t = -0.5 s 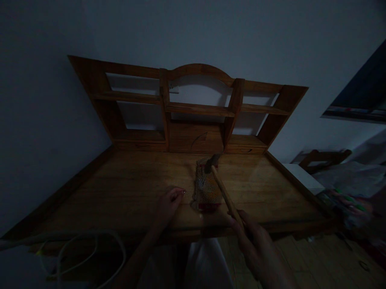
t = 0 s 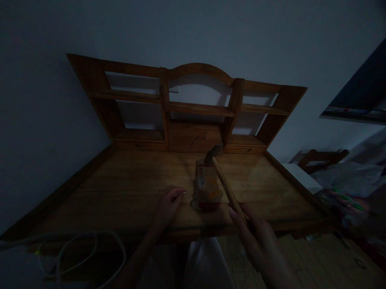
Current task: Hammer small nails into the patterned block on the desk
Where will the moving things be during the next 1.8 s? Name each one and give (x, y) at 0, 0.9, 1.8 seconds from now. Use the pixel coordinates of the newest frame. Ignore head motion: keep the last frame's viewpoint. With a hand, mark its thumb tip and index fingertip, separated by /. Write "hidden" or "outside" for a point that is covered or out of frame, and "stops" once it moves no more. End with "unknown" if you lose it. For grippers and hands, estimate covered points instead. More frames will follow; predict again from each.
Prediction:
wooden-handled hammer: (224, 182) (214, 182) (221, 168)
right hand: (233, 215)/(231, 205) (220, 196)/(217, 198) (225, 190)/(222, 188)

